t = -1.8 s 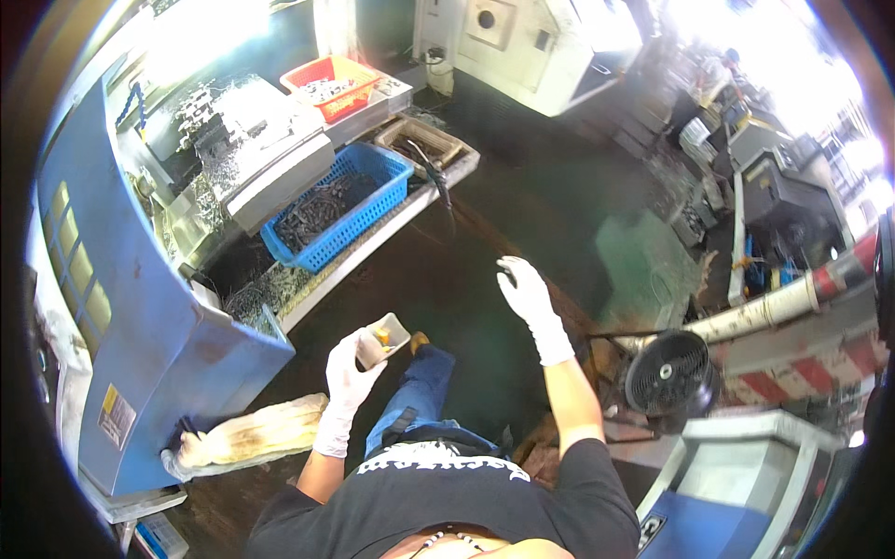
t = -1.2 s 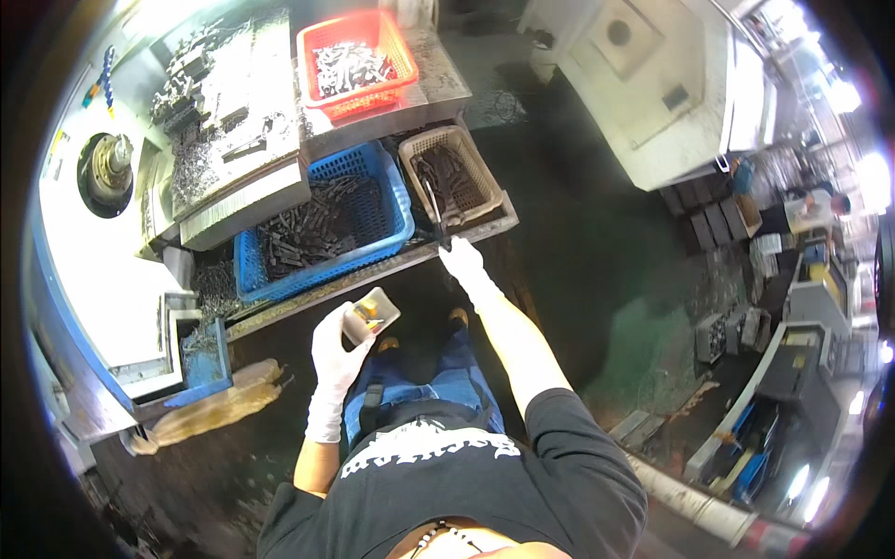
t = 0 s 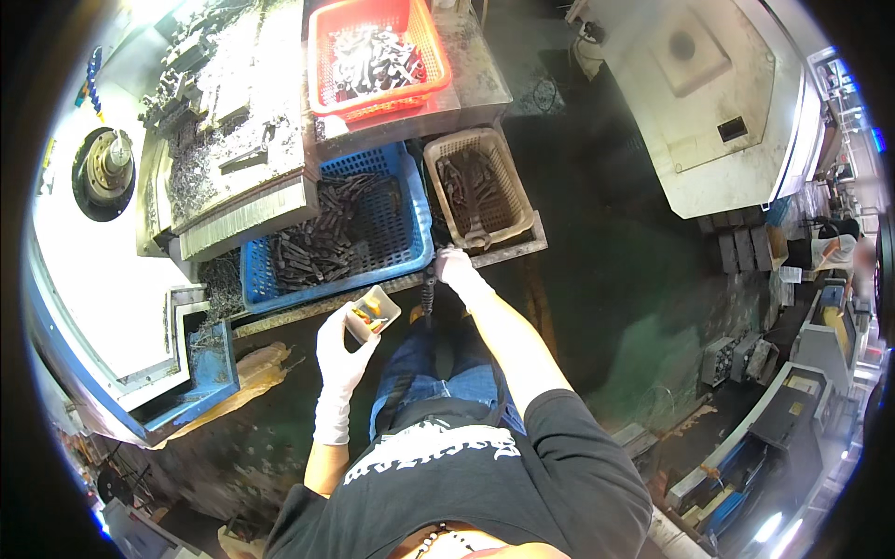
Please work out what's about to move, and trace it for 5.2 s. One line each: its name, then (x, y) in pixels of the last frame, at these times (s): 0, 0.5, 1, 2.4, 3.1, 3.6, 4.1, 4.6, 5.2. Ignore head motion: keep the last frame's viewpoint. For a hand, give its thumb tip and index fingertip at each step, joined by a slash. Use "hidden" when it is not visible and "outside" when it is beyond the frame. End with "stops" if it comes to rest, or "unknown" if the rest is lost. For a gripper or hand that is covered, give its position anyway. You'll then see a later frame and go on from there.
small translucent plastic box: (371, 313) (381, 320) (423, 322) (427, 291) (721, 342) (749, 302) (773, 275) (773, 230) (733, 183)
teal-handled long-nose pliers: hidden hidden hidden (492, 246) (741, 322) (760, 305) (780, 274) (790, 228) (762, 205)
left hand: (373, 339)/(350, 308) (378, 345)/(360, 313) (414, 347)/(403, 309) (427, 319)/(407, 283) (710, 350)/(722, 326) (742, 301)/(752, 291) (767, 276)/(772, 264) (769, 239)/(773, 220) (736, 191)/(729, 176)
right hand: (436, 269)/(442, 266) (448, 247)/(449, 240) (459, 276)/(461, 269) (523, 242)/(517, 229) (735, 353)/(740, 344) (754, 318)/(750, 308) (777, 279)/(774, 266) (788, 234)/(784, 228) (762, 212)/(758, 210)

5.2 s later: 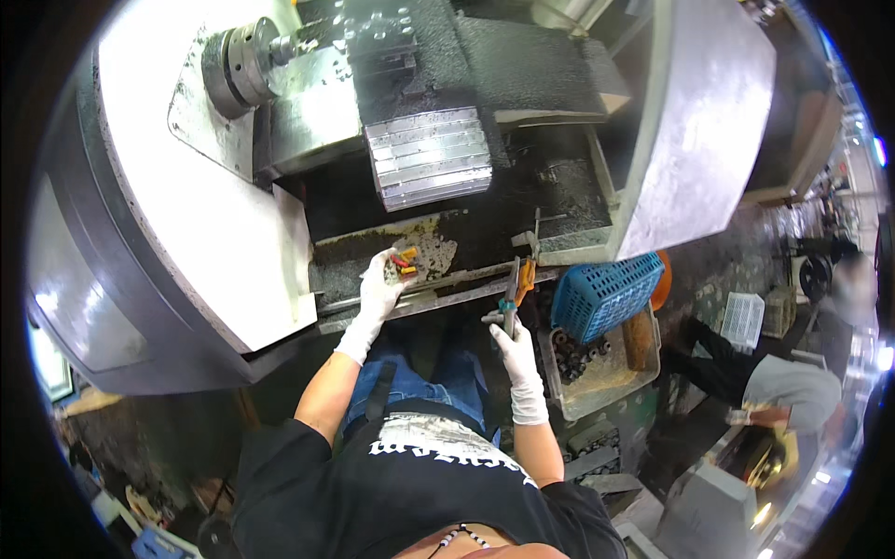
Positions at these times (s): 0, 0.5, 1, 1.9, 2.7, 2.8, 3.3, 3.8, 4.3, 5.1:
small translucent plastic box: (404, 264) (446, 278) (454, 266) (445, 254) (451, 281) (449, 282) (444, 270) (441, 274) (398, 257) (395, 253)
teal-handled long-nose pliers: (509, 303) (476, 259) (485, 237) (468, 239) (493, 256) (494, 258) (479, 254) (482, 265) (513, 284) (470, 267)
yellow flag-handled key: hidden hidden hidden (429, 262) (382, 259) (377, 260) (425, 283) (433, 285) (409, 264) (410, 267)
red flag-handled key: hidden (434, 275) (446, 258) hidden (440, 275) (439, 274) (433, 270) (428, 267) (392, 255) hidden
left hand: (413, 279)/(394, 250) (441, 301)/(428, 262) (435, 302)/(424, 274) (428, 269)/(421, 268) (351, 262)/(361, 255) (346, 265)/(356, 256) (404, 297)/(410, 290) (420, 297)/(419, 290) (399, 270)/(399, 268) (401, 281)/(397, 276)
right hand: (492, 327)/(487, 318) (456, 300)/(456, 259) (474, 286)/(463, 238) (453, 276)/(453, 236) (456, 302)/(467, 260) (455, 304)/(467, 261) (442, 301)/(451, 263) (460, 299)/(469, 262) (489, 312)/(499, 288) (466, 279)/(473, 258)

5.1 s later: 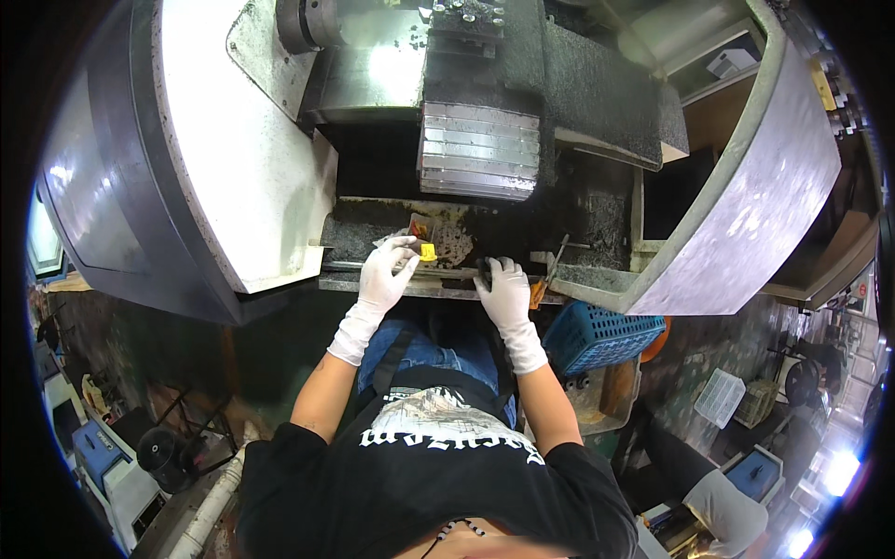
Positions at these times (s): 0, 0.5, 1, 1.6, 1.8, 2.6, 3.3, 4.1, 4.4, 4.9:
yellow flag-handled key: (427, 252) (419, 225) outside outside outside outside (470, 269) hidden hidden (483, 267)
red flag-handled key: hidden hidden hidden hidden hidden hidden hidden hidden (423, 241) (444, 234)
left hand: (414, 262)/(411, 256) (408, 252)/(400, 247) (389, 259)/(384, 241) (386, 254)/(378, 232) (387, 252)/(379, 232) (397, 251)/(387, 229) (428, 255)/(420, 209) (420, 244)/(413, 211) (424, 257)/(421, 219) (426, 251)/(410, 216)
right hand: (476, 278)/(489, 260) (423, 233)/(426, 218) outside outside outside outside (468, 273)/(470, 264) (431, 262)/(423, 248) (430, 273)/(424, 256) (457, 259)/(455, 242)

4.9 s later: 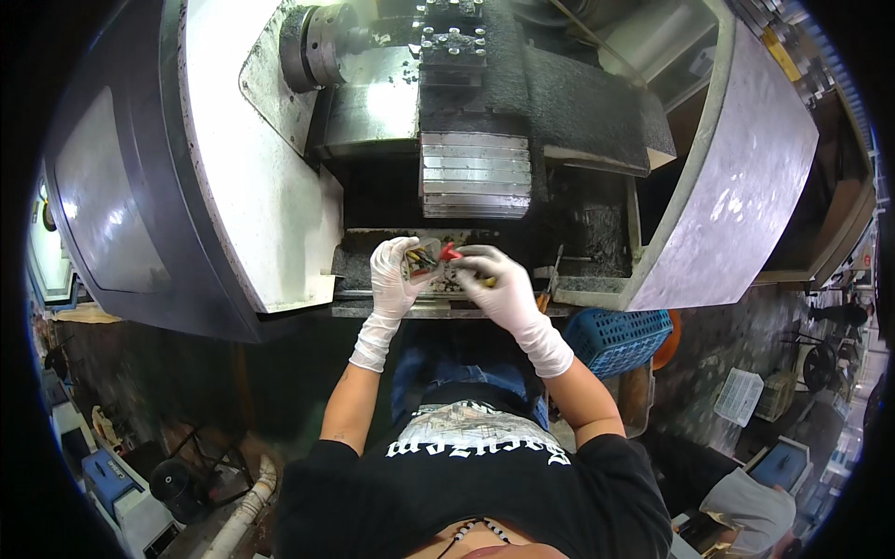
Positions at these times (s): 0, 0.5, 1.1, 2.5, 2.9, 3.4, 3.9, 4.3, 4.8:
small translucent plastic box: (421, 261) (419, 272) (408, 253) (408, 245) (414, 262) (411, 269) (424, 257) (436, 267) hidden
yellow flag-handled key: (487, 281) (490, 265) (494, 246) hidden hidden (539, 262) (518, 227) (537, 251) (519, 249)
red flag-handled key: (447, 253) (478, 220) (487, 238) hidden hidden (490, 256) (475, 225) (499, 244) (477, 240)
left hand: (433, 274)/(415, 240) (433, 286)/(412, 253) (430, 269)/(403, 232) (417, 266)/(405, 237) (418, 282)/(409, 255) (431, 281)/(399, 253) (437, 271)/(414, 240) (442, 286)/(427, 255) (445, 263)/(434, 236)
right hand: (461, 276)/(458, 260) (487, 225)/(481, 212) (500, 225)/(485, 227) (435, 293)/(417, 264) (445, 316)/(438, 299) (504, 254)/(490, 249) (491, 219)/(476, 220) (513, 241)/(501, 239) (489, 238)/(480, 235)

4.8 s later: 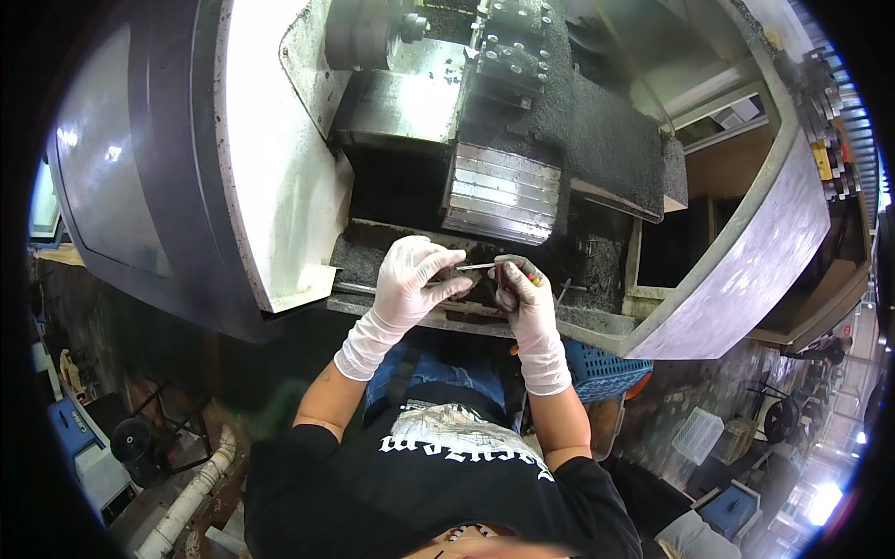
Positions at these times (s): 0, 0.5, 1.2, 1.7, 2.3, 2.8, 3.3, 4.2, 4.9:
yellow flag-handled key: (536, 281) (542, 289) (542, 280) (513, 279) hidden hidden hidden hidden hidden
red flag-handled key: (496, 264) (501, 274) (508, 276) (483, 289) (503, 61) outside hidden hidden hidden
left hand: (464, 284)/(458, 256) (460, 282)/(450, 277) (422, 241)/(409, 216) (467, 292)/(467, 280) (361, 247)/(374, 253) (400, 275)/(407, 275) (392, 258)/(398, 261) (392, 257)/(398, 260) (384, 266)/(390, 270)
right hand: (509, 265)/(499, 259) (508, 273)/(502, 267) (526, 265)/(504, 262) (505, 272)/(479, 272) (497, 73)/(499, 67) outside outside outside outside

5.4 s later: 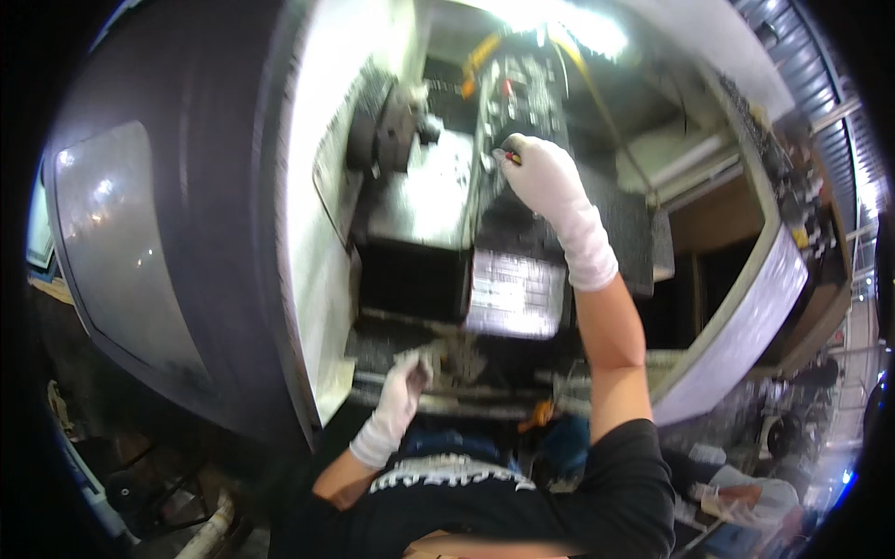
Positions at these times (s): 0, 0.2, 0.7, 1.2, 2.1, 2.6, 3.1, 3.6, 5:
teal-handled long-nose pliers: hidden hidden hidden hidden (500, 371) (563, 332) (567, 155) (542, 113) (521, 104)
yellow flag-handled key: (513, 158) (497, 205) (465, 296) (445, 353) hidden hidden hidden hidden hidden
left hand: (409, 358)/(417, 361) (402, 358)/(410, 361) (398, 377)/(407, 380) (438, 368)/(426, 341) (449, 367)/(439, 334) (516, 352)/(514, 344) (518, 98)/(500, 77) (510, 98)/(503, 79) (496, 97)/(493, 75)
right hand: (503, 160)/(510, 157) (471, 322)/(463, 323) (448, 346)/(444, 340) (468, 351)/(471, 340) (504, 387)/(505, 372) (546, 367)/(534, 346) (558, 194)/(558, 178) (550, 140)/(553, 127) (525, 114)/(535, 116)

